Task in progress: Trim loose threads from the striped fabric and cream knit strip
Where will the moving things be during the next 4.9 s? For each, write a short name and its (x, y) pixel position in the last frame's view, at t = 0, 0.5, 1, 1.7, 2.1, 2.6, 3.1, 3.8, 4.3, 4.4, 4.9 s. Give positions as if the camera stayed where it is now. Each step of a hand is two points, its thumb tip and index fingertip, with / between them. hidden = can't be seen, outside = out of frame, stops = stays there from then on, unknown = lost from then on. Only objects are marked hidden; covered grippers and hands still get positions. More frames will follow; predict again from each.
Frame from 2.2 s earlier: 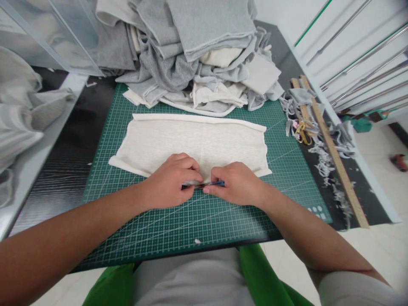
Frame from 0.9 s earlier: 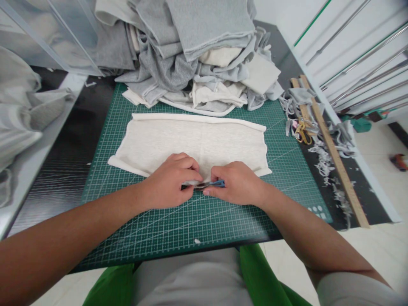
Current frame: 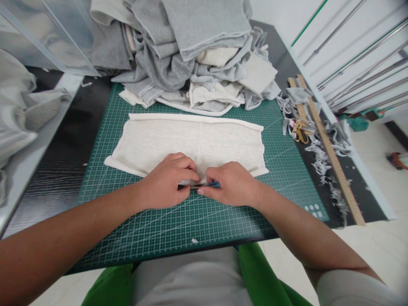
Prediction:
blue thread snips: (206, 185) (206, 185) (206, 186) (226, 148) (226, 148) (226, 148) (226, 148) (224, 150) (221, 169) (220, 173) (216, 194)
left hand: (189, 185)/(200, 185) (189, 185)/(200, 186) (189, 186)/(200, 185) (180, 161)/(184, 157) (203, 239)/(220, 210) (199, 233)/(207, 209) (202, 225)/(208, 208) (191, 185)/(194, 184) (183, 183)/(185, 189) (182, 185)/(184, 191) (193, 185)/(192, 182)
right hand: (200, 191)/(209, 183) (200, 191)/(210, 184) (199, 191)/(210, 184) (230, 140)/(233, 133) (182, 254)/(168, 199) (176, 250)/(164, 201) (178, 239)/(170, 193) (226, 153)/(222, 152) (203, 181)/(211, 184) (203, 184)/(214, 187) (207, 201)/(220, 199)

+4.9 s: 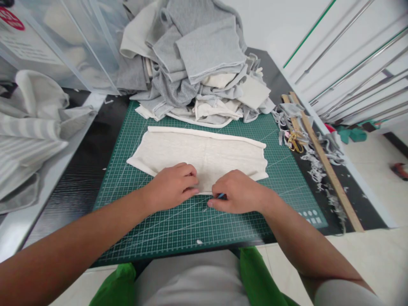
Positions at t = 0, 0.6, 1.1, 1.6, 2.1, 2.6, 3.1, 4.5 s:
blue thread snips: (219, 197) (213, 187) (212, 188) (211, 190) (211, 190) (209, 189) (209, 188) (206, 188)
left hand: (197, 189)/(197, 187) (195, 194)/(202, 187) (192, 192)/(201, 187) (192, 192)/(201, 188) (191, 191)/(201, 187) (190, 190)/(201, 188) (187, 186)/(199, 185) (185, 187)/(199, 186)
right hand: (210, 203)/(223, 202) (205, 186)/(217, 191) (205, 187)/(217, 191) (204, 189)/(214, 192) (203, 188)/(213, 192) (201, 188)/(211, 191) (202, 187)/(213, 193) (200, 187)/(208, 192)

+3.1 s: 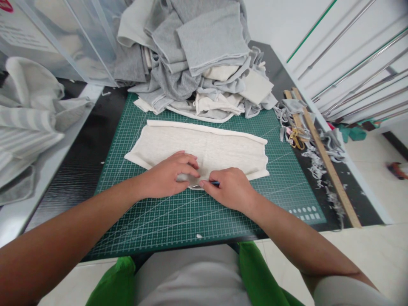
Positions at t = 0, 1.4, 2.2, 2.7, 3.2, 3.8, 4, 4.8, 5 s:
cream knit fabric strip: (199, 153) (199, 154) (199, 153) (198, 154) (198, 154) (198, 154) (198, 153) (198, 152) (198, 144)
blue thread snips: (209, 184) (206, 183) (207, 185) (206, 185) (207, 185) (206, 184) (206, 184) (215, 176) (216, 166)
left hand: (187, 181)/(200, 180) (186, 182)/(199, 181) (185, 182)/(199, 181) (185, 182)/(200, 180) (183, 182)/(199, 180) (183, 182)/(196, 179) (182, 184)/(184, 187) (183, 180)/(184, 185) (183, 170)/(185, 172)
right hand: (202, 182)/(213, 188) (200, 182)/(209, 188) (200, 182)/(208, 188) (199, 183)/(206, 188) (200, 184)/(208, 189) (199, 182)/(208, 188) (199, 183)/(208, 188) (205, 177)/(211, 179) (207, 167)/(211, 168)

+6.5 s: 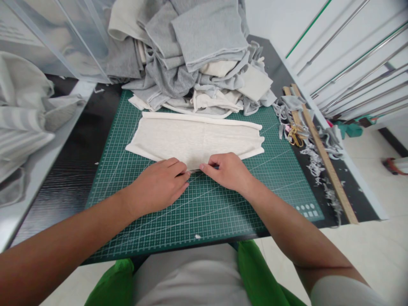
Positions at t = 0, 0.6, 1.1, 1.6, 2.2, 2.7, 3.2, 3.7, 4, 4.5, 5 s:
blue thread snips: (208, 167) (204, 166) (203, 168) (202, 168) (200, 167) (198, 164) (198, 167) stops
left hand: (188, 184)/(189, 178) (189, 187)/(187, 181) (189, 187)/(188, 180) (190, 190)/(189, 179) (191, 206)/(188, 181) stops
right hand: (202, 165)/(211, 173) (198, 164)/(210, 171) (196, 164)/(208, 171) (195, 164)/(206, 169) (194, 163)/(205, 169) (191, 162)/(203, 169) (191, 164)/(202, 170) stops

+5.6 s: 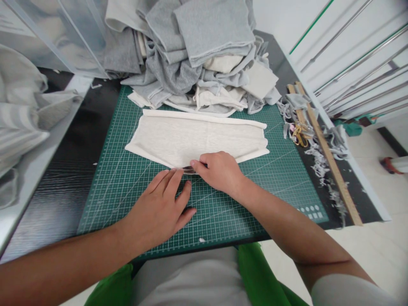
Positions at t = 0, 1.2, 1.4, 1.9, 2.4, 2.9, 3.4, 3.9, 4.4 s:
blue thread snips: (198, 167) (199, 166) (200, 160) (192, 156) (189, 164) (188, 165) (188, 167) stops
right hand: (193, 160)/(202, 170) (193, 161)/(206, 172) (192, 153)/(208, 166) (185, 149)/(199, 163) (183, 160)/(194, 168) (181, 160)/(193, 167) stops

